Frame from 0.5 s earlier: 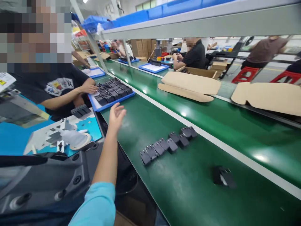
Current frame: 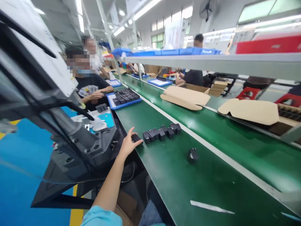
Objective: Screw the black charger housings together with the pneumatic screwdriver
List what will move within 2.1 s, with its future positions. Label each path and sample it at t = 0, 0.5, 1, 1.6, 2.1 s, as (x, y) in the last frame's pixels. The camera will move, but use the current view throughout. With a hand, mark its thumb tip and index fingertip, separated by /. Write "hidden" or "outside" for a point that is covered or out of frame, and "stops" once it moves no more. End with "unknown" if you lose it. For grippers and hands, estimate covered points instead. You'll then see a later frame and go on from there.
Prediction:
black charger housing: (136, 138) (182, 166) (186, 166) (188, 172) (189, 174)
left hand: (142, 140)/(135, 127) (186, 182)/(191, 157) (188, 173)/(186, 157) (189, 174)/(187, 165) (189, 174)/(188, 168)

